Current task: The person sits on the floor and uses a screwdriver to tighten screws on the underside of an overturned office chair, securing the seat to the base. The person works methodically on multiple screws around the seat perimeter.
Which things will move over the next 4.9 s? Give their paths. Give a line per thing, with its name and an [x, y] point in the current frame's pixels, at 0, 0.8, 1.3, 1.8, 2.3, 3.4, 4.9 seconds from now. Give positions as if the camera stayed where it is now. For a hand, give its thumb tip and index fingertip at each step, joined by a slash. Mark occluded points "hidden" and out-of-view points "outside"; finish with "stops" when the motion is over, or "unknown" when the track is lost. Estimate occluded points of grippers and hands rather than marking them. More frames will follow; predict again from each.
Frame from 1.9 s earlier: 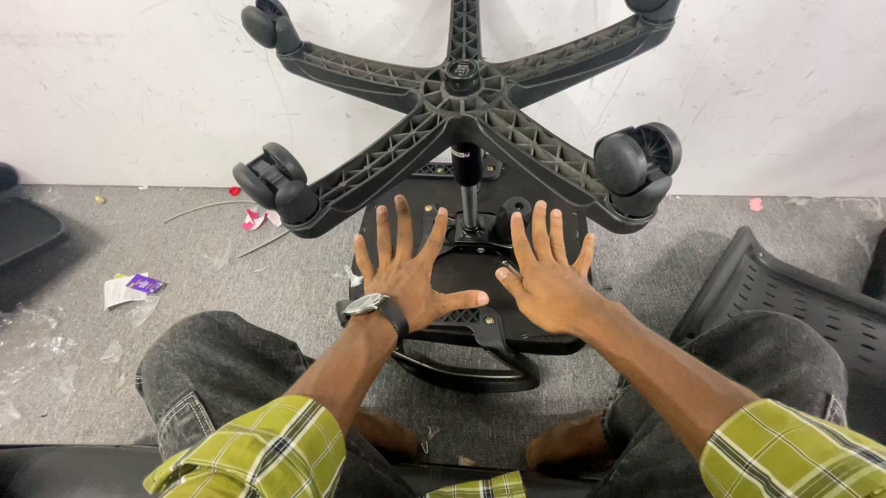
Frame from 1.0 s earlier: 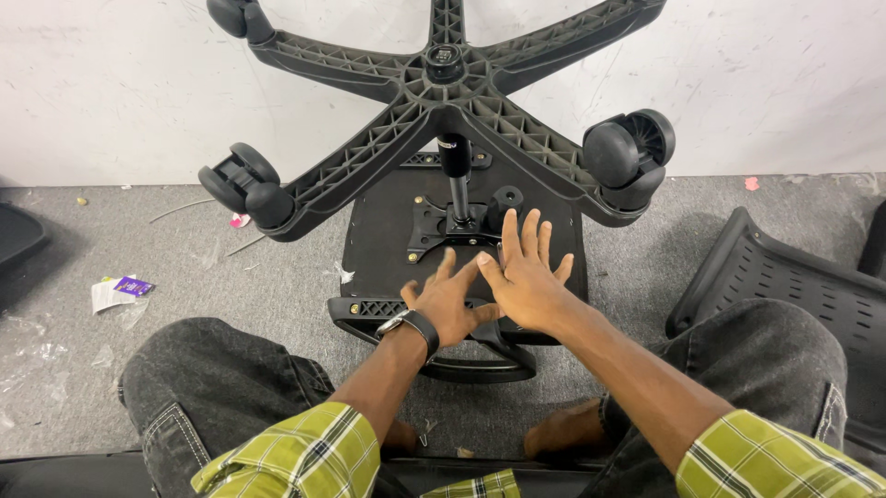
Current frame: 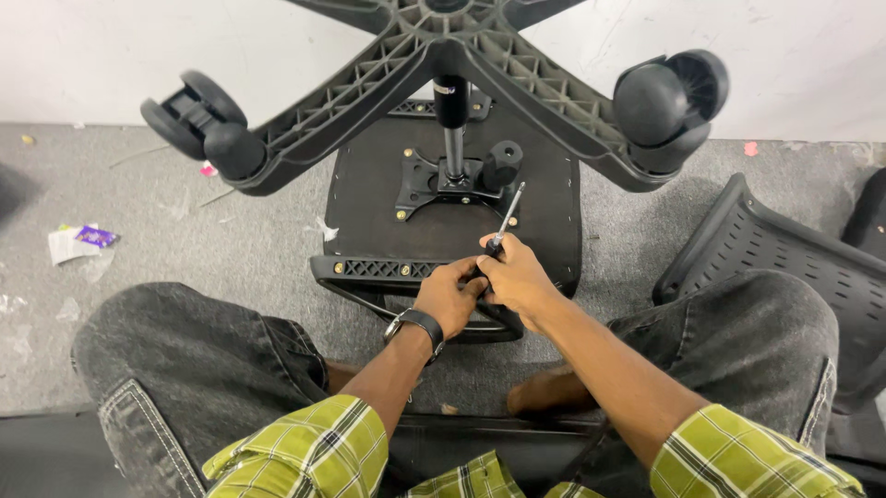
black-handled screwdriver: [498, 238] [485, 268] [463, 261] [457, 242] [447, 251] [478, 269] [427, 317]
left hand: [485, 278]/[489, 259] [466, 321]/[467, 306] [457, 316]/[451, 298] [453, 302]/[446, 283] [445, 300]/[443, 286] [365, 294]/[333, 260] [387, 321]/[383, 284]
right hand: [481, 259]/[483, 244] [468, 284]/[479, 278] [452, 285]/[461, 274] [446, 270]/[452, 258] [442, 284]/[451, 270] [479, 296]/[499, 283] [434, 329]/[441, 307]

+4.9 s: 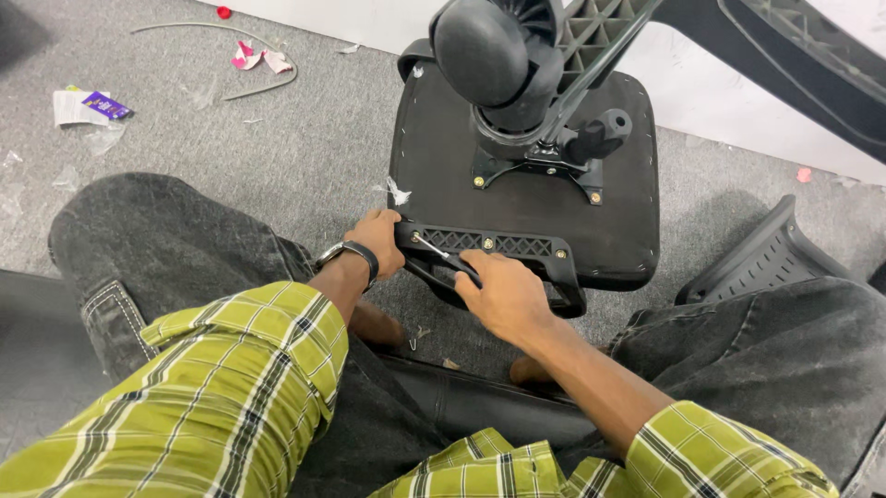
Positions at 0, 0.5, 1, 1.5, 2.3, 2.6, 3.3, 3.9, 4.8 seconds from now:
black-handled screwdriver: [451, 260] [440, 258] [431, 248] [429, 240] [432, 251] [438, 254] [454, 262] [466, 268] [444, 255]
left hand: [393, 258]/[396, 219] [402, 267]/[392, 229] [394, 253]/[374, 233] [385, 252]/[384, 238] [389, 209]/[389, 220] [408, 205]/[408, 218] [428, 219]/[408, 226] [421, 224]/[406, 223] [427, 222]/[416, 224]
right hand: [458, 274]/[466, 254] [447, 272]/[451, 253] [438, 262]/[449, 264] [445, 231]/[451, 249] [447, 265]/[447, 255] [451, 266]/[462, 253] [470, 264]/[479, 258] [462, 254]/[467, 261] [468, 284]/[474, 268]

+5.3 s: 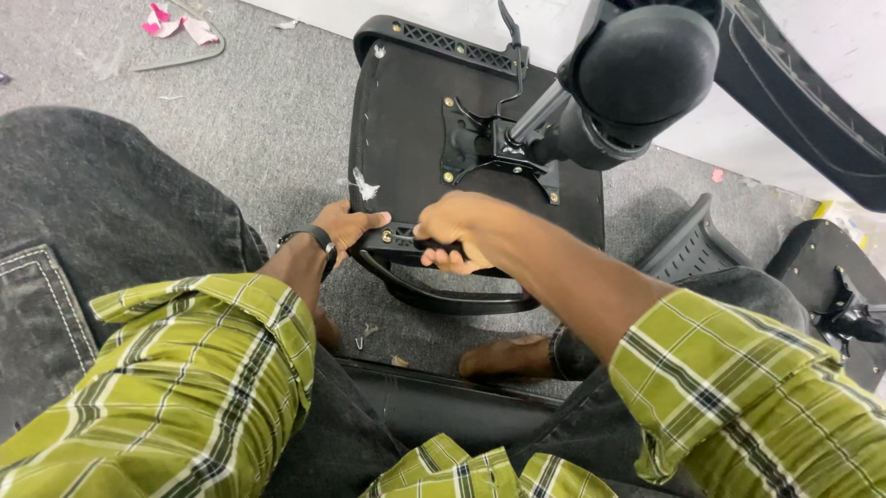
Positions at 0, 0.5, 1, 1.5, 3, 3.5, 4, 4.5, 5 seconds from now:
black-handled screwdriver: [426, 243] [416, 242] [435, 244] [433, 254] [420, 238] [432, 209] [418, 219] [426, 210] [415, 219]
right hand: [421, 231]/[424, 249] [418, 249]/[438, 243] [450, 257]/[453, 270] [442, 265]/[443, 272] [435, 241]/[461, 268] [438, 184]/[442, 189] [426, 215]/[447, 232] [416, 179]/[451, 206] [422, 228]/[440, 216]

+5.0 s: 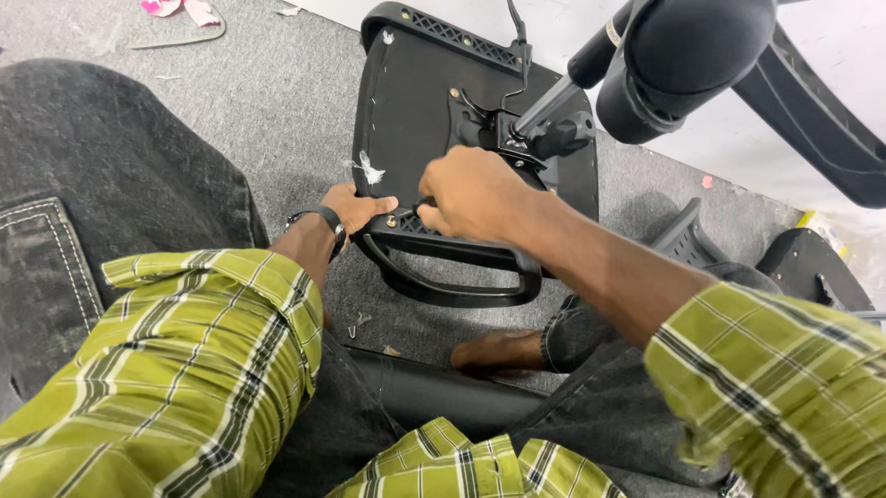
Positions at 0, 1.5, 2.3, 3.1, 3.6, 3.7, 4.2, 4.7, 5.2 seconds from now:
black-handled screwdriver: [422, 206] [424, 211] [442, 207] [433, 212] [428, 216] [424, 217] [412, 204] [442, 203] [417, 207]
left hand: [394, 202]/[383, 201] [396, 199]/[382, 200] [398, 199]/[384, 200] [392, 194]/[358, 191] [389, 200]/[376, 197] [390, 199]/[377, 196] [392, 197]/[375, 198] [395, 199]/[364, 196] [394, 198]/[364, 200]
right hand: [429, 215]/[446, 204] [438, 200]/[443, 222] [428, 197]/[436, 224] [419, 228]/[437, 246] [422, 205]/[428, 218] [421, 209]/[429, 225] [441, 212]/[441, 207] [428, 200]/[438, 210] [437, 204]/[441, 197]

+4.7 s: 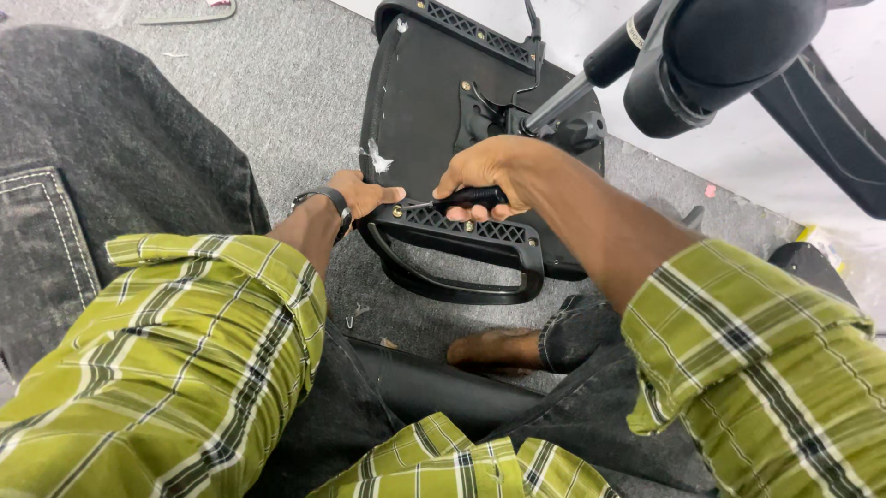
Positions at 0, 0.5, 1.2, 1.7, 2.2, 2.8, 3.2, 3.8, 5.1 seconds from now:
black-handled screwdriver: [453, 201] [428, 203] [443, 205] [445, 200] [447, 195] [424, 198] [442, 197] [428, 192] [435, 178]
left hand: [402, 194]/[371, 188] [401, 193]/[370, 192] [400, 191]/[378, 190] [406, 189]/[374, 186] [404, 190]/[372, 189] [405, 186]/[372, 187] [406, 186]/[373, 185] [408, 184]/[371, 186] [393, 174]/[367, 185]
right hand: [438, 197]/[448, 208] [449, 201]/[452, 194] [433, 194]/[444, 212] [440, 195]/[446, 194] [443, 194]/[452, 205] [429, 202]/[465, 188] [443, 169]/[465, 202] [454, 182]/[452, 182] [436, 160]/[450, 180]

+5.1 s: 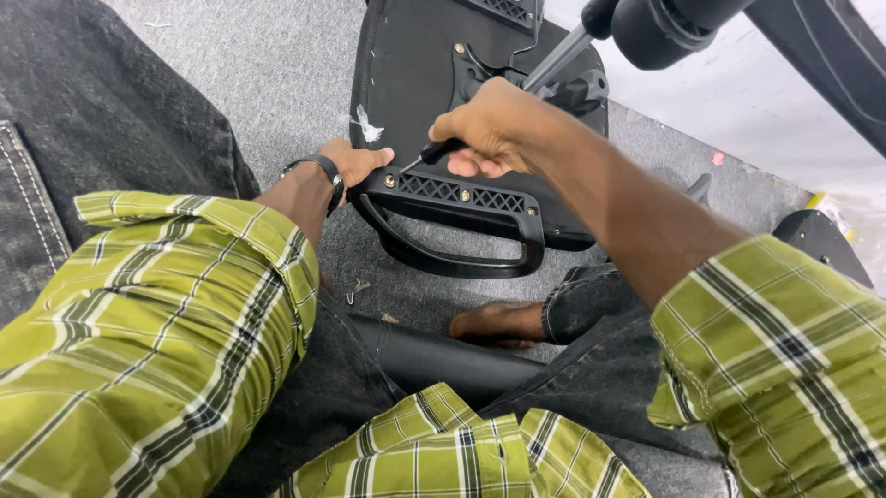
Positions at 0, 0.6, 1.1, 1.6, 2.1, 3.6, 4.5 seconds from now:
black-handled screwdriver: [432, 152] [425, 168] [420, 174] [427, 177] [444, 183] [440, 207] [461, 172]
right hand: [433, 132]/[447, 154] [443, 151]/[483, 177] [436, 170]/[461, 186] [442, 191]/[462, 169] [435, 180]/[445, 191] [441, 194]/[426, 223] [469, 186]/[473, 206]

